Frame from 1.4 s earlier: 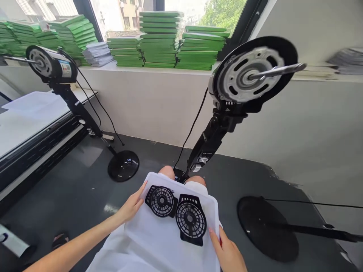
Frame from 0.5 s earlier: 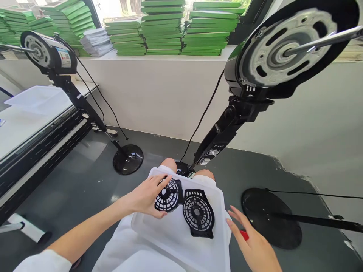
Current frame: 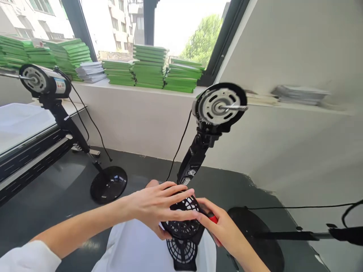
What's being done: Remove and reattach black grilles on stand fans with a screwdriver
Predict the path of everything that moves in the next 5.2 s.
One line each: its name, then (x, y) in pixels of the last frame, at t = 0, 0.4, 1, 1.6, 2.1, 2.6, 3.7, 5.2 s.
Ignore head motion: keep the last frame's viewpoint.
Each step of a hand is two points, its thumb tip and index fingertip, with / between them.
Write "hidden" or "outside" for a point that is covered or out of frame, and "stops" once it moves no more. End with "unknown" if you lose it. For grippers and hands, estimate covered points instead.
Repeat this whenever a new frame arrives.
black round plastic grille: (181, 217) (215, 187) (234, 109) (224, 107) (228, 108) (227, 104) stops
red-handled screwdriver: (213, 219) (243, 233) (255, 166) (267, 170) (260, 154) (284, 171) hidden (237, 206)
left hand: (171, 233)/(197, 214) (198, 195)/(181, 148) (216, 110)/(211, 92) (209, 105)/(205, 91) (215, 99)/(211, 86) (176, 104)/(177, 80) (137, 205)/(145, 196) (201, 194)/(205, 189)
right hand: (196, 208)/(191, 199) (230, 205)/(223, 201) (246, 123)/(230, 141) (237, 115)/(230, 125) (249, 106)/(242, 101) (300, 123)/(314, 102) (149, 215)/(151, 215) (228, 186)/(226, 191)

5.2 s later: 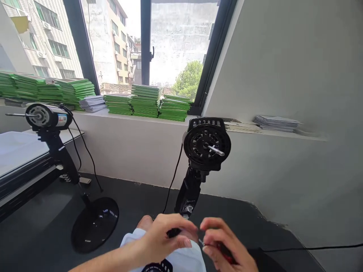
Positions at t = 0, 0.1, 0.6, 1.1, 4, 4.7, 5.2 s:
red-handled screwdriver: (228, 257) (254, 250) (241, 183) (239, 181) (287, 146) (272, 169) (282, 174)
small metal screw: (201, 242) (234, 211) (223, 147) hidden hidden hidden hidden
left hand: (190, 240)/(196, 232) (187, 203)/(194, 191) (205, 136)/(204, 120) (206, 134)/(206, 119) (205, 133)/(199, 117) (203, 132)/(197, 115) (202, 131)/(197, 116)
right hand: (216, 229)/(216, 235) (232, 205)/(232, 212) (223, 145)/(224, 149) (223, 140)/(230, 138) (315, 153)/(285, 157) (281, 181)/(278, 165) (288, 174)/(298, 174)

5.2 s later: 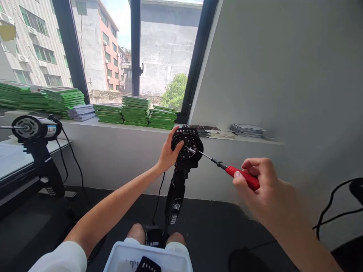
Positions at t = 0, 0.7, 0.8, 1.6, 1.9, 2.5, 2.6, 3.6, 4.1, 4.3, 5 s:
red-handled screwdriver: (231, 171) (227, 162) (229, 160) (224, 158) (219, 154) (221, 153) (225, 155) (223, 154) (223, 152) stops
left hand: (182, 140)/(178, 127) (184, 141)/(185, 129) (184, 141)/(185, 129) (183, 141)/(183, 127) stops
right hand: (233, 170)/(241, 170) (223, 160)/(250, 178) (222, 155)/(249, 176) (218, 159)/(235, 154) (220, 155)/(232, 149) (220, 151)/(232, 151) (219, 150)/(234, 153) (222, 146)/(239, 150) (219, 148)/(235, 149) (219, 147)/(236, 150) (222, 147)/(235, 145)

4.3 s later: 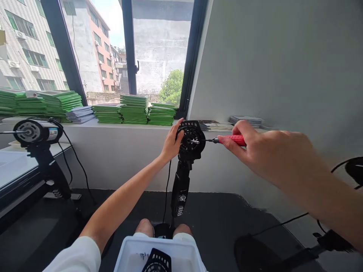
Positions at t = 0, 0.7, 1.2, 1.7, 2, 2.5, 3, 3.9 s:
right hand: (221, 135)/(237, 138) (224, 135)/(236, 134) (230, 137)/(244, 141) (229, 132)/(243, 140) (233, 131)/(245, 140) (227, 141)/(231, 137) (223, 142)/(231, 140) (228, 141)/(237, 139)

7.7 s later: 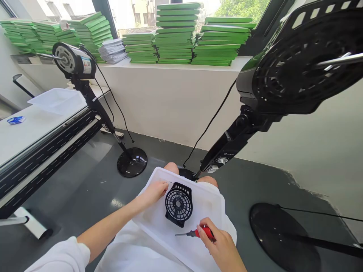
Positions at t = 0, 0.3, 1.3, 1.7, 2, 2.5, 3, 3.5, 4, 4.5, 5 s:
black round plastic grille: (309, 60) (309, 60) (309, 60) (309, 60) (309, 60) (340, 66) (333, 66) (329, 68) (326, 65) (330, 66) (331, 66)
red-handled screwdriver: (199, 233) (215, 230) (293, 207) (362, 201) hidden outside outside outside outside hidden hidden
small metal screw: hidden hidden (258, 179) (312, 172) hidden (354, 35) (345, 40) (337, 44) (346, 37) (351, 41) (350, 43)
left hand: (165, 191)/(167, 194) (181, 186)/(182, 176) (272, 178)/(254, 153) (335, 166)/(298, 130) (278, 56)/(270, 36) (355, 13)/outside (351, 13)/outside (322, 52)/outside (336, 49)/(352, 34) (340, 49)/(344, 42) (335, 51)/(348, 39)
right hand: (199, 225)/(201, 234) (221, 227)/(215, 229) (261, 186)/(256, 184) (320, 176)/(315, 172) unknown

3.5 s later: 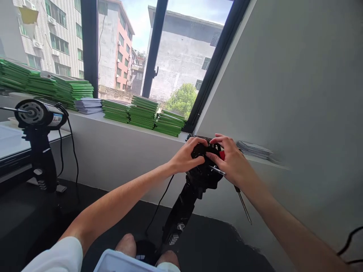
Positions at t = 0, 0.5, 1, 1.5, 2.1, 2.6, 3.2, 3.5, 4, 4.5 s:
red-handled screwdriver: (234, 181) (233, 185) (251, 143) (229, 146) (230, 146) (228, 147) (242, 157) (239, 157) (241, 154) (238, 153)
left hand: (202, 156)/(210, 147) (205, 157)/(208, 153) (206, 157)/(207, 155) (206, 157)/(207, 154) (207, 157)/(208, 154) (205, 156)/(206, 154) (203, 155)/(204, 153) (203, 155)/(206, 152) (203, 154)/(204, 150) (202, 153)/(203, 143)
right hand: (207, 151)/(208, 143) (212, 148)/(216, 145) (334, 89)/(271, 140) (270, 112)/(244, 143) (284, 113)/(253, 147) (257, 130)/(242, 149) (233, 160)/(257, 161) (236, 163)/(266, 171) (234, 163)/(250, 151) (237, 163)/(249, 147)

